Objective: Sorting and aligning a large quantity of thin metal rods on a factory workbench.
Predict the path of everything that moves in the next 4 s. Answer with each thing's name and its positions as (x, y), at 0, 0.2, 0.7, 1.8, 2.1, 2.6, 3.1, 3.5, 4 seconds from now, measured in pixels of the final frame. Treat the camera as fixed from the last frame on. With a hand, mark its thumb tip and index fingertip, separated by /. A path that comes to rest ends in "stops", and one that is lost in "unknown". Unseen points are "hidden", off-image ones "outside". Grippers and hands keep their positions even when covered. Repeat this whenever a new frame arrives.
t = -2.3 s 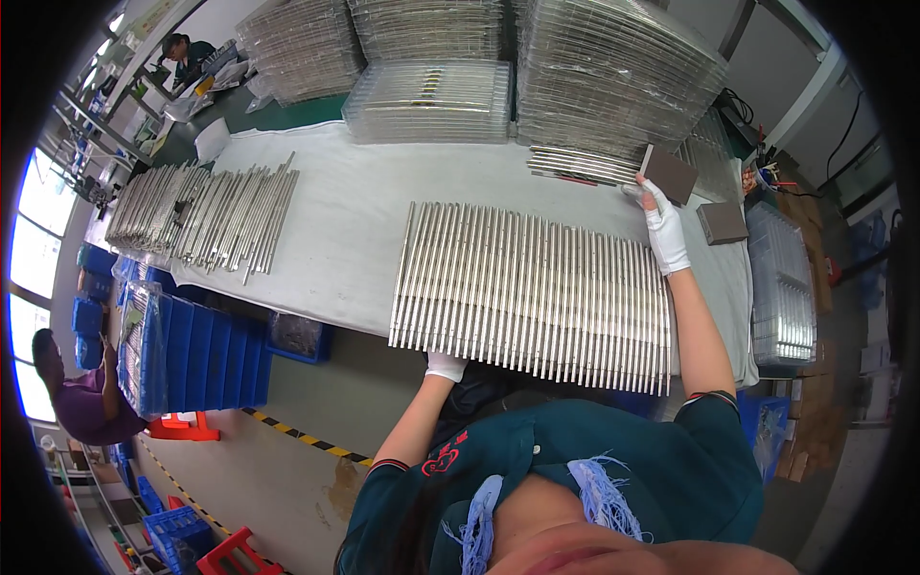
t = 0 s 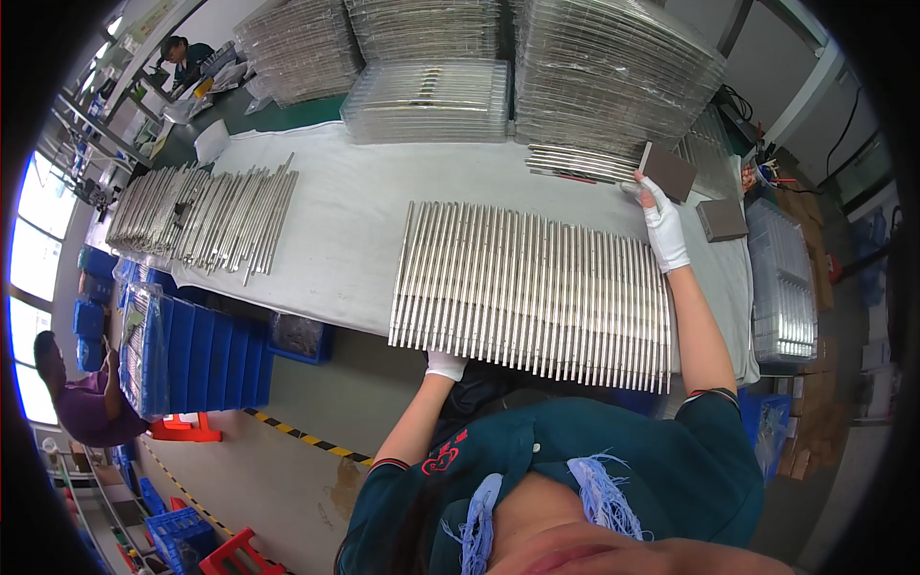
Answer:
left hand: (473, 332)/(463, 305) (472, 332)/(462, 305) (474, 330)/(462, 304) (434, 317)/(436, 298) (422, 336)/(422, 319) (328, 365)/(361, 344) (340, 236)/(352, 220) stops
right hand: (642, 189)/(636, 174) (642, 190)/(636, 175) (643, 190)/(636, 175) (708, 184)/(683, 171) (706, 183)/(682, 171) (708, 185)/(684, 173) stops

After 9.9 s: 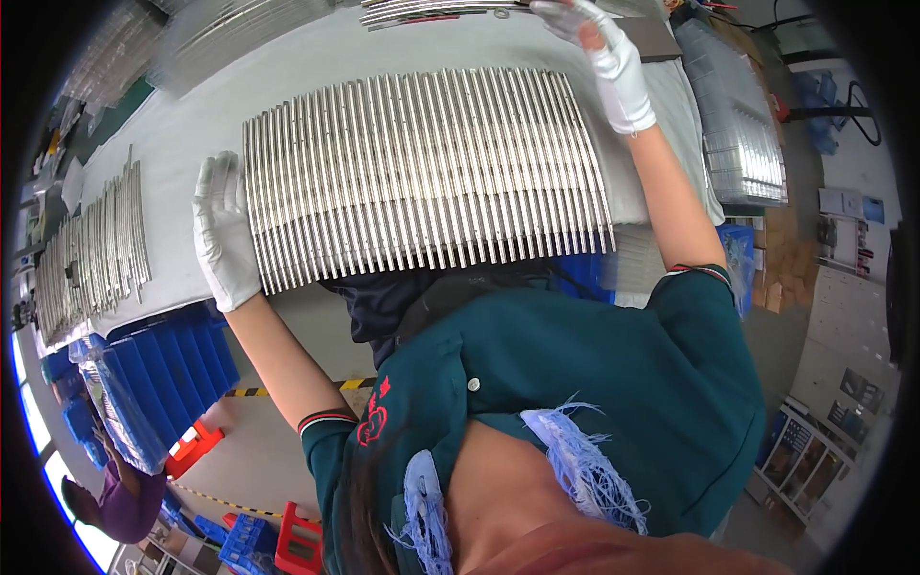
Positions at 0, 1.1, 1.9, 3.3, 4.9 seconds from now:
row of shiny metal rods: (424, 170) (429, 172) (425, 168) (412, 172) (451, 148)
left hand: (195, 203)/(212, 159) (190, 198)/(210, 157) (193, 198)/(211, 156) (199, 190)/(221, 144) (232, 183)/(244, 131)
right hand: (582, 28)/outside (489, 143)/(452, 85) (506, 146)/(463, 91) (367, 167)/(322, 121) (529, 273)/(496, 201)

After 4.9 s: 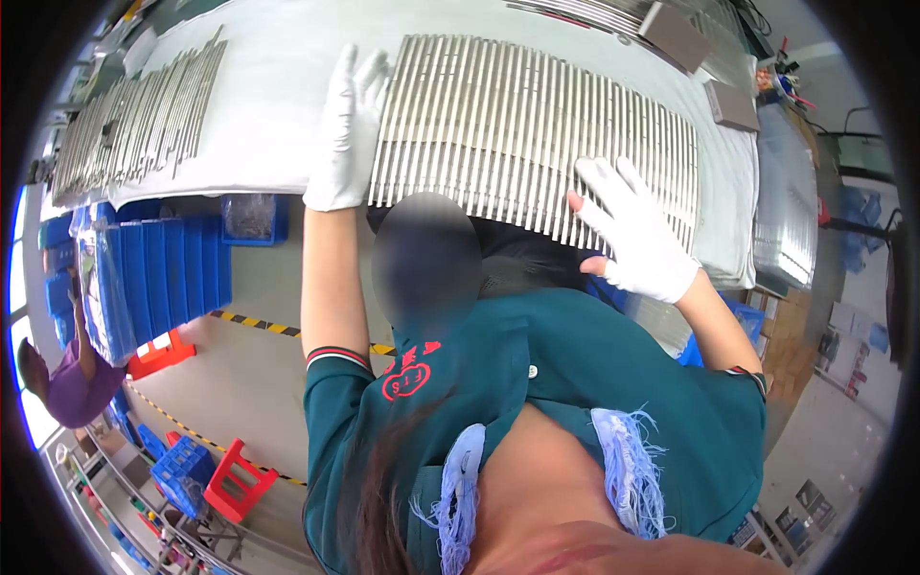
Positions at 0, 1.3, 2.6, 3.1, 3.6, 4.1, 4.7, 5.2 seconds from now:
brown sanding sponge: (676, 36) (667, 39) (542, 75) (508, 79) (479, 76) (482, 78) (664, 38) (736, 65)
left hand: (340, 83)/(357, 48) (329, 87)/(359, 58) (452, 219)/(469, 176) (482, 230)/(480, 169) (491, 225)/(484, 168) (489, 222)/(482, 166) (464, 233)/(468, 173) (449, 235)/(463, 177)
right hand: (583, 270)/(572, 195) (690, 57)/(707, 31) (570, 108)/(558, 48) (546, 103)/(507, 49) (540, 105)/(508, 53) (532, 103)/(498, 48) (666, 71)/(697, 32) (719, 78)/(766, 81)

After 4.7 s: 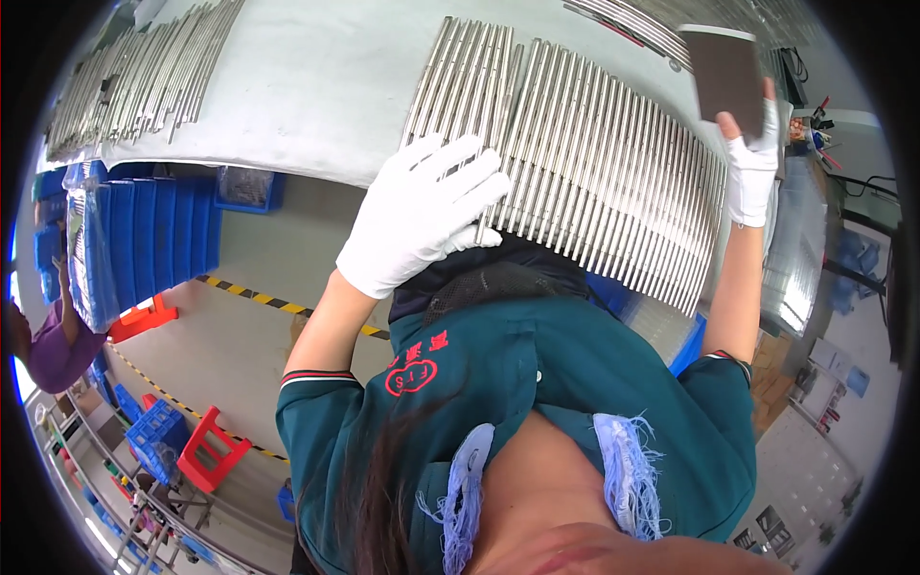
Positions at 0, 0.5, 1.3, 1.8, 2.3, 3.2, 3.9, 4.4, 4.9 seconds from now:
brown sanding sponge: (723, 79) (780, 118) (782, 118) (748, 99) (753, 98) (752, 97) (519, 92) (527, 83) (599, 110)
left hand: (484, 240)/(501, 180) (467, 239)/(493, 181) (411, 188)/(411, 167) (436, 274)/(439, 250) (449, 101)/(432, 72) (449, 208)/(474, 173) (490, 246)/(495, 192) (505, 246)/(507, 189) (509, 245)/(507, 189)
right hand: (715, 110)/(754, 79) (761, 125)/(803, 138) (758, 125)/(802, 144) (729, 118)/(779, 121) (732, 116)/(782, 119) (731, 116)/(780, 118) (561, 125)/(534, 58) (573, 115)/(542, 52) (630, 143)/(616, 81)

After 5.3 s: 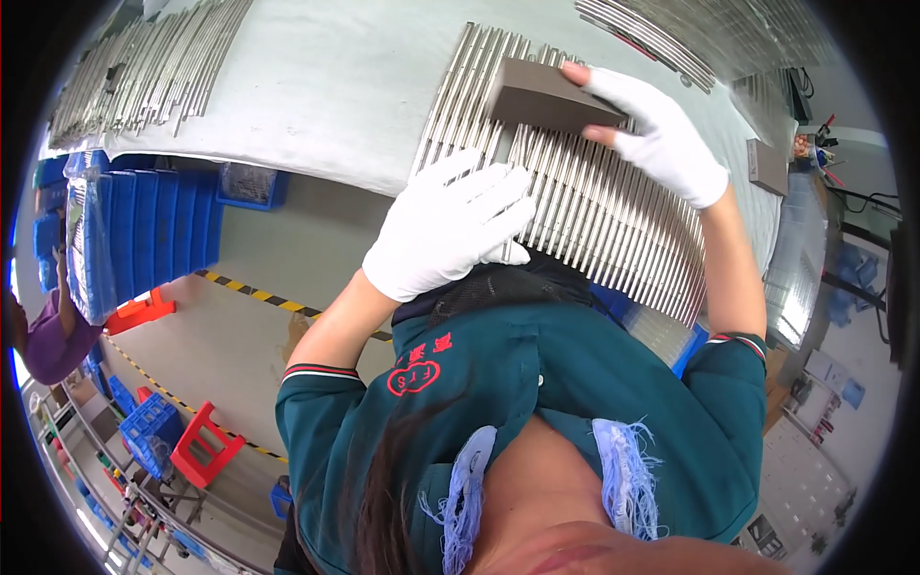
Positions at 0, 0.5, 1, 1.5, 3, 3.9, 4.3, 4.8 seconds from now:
brown sanding sponge: (553, 98) (647, 107) (779, 145) (769, 145) (771, 115) (769, 130) (755, 134) (777, 159)
row of shiny metal rods: (578, 164) (578, 163) (585, 171) (582, 169) (582, 165) (583, 171) (586, 176) (600, 182)
left hand: (523, 259)/(523, 204) (503, 259)/(515, 204) (473, 251)/(506, 191) (453, 210)/(490, 174) (465, 253)/(494, 199) (457, 113)/(425, 73) (482, 119)/(449, 74) (582, 259)/(605, 211)
right hand: (597, 131)/(563, 69) (672, 148)/(682, 83) (760, 161)/(804, 168) (749, 162)/(795, 166) (758, 136)/(795, 129) (747, 148)/(794, 152) (737, 142)/(779, 140) (767, 150)/(814, 160)

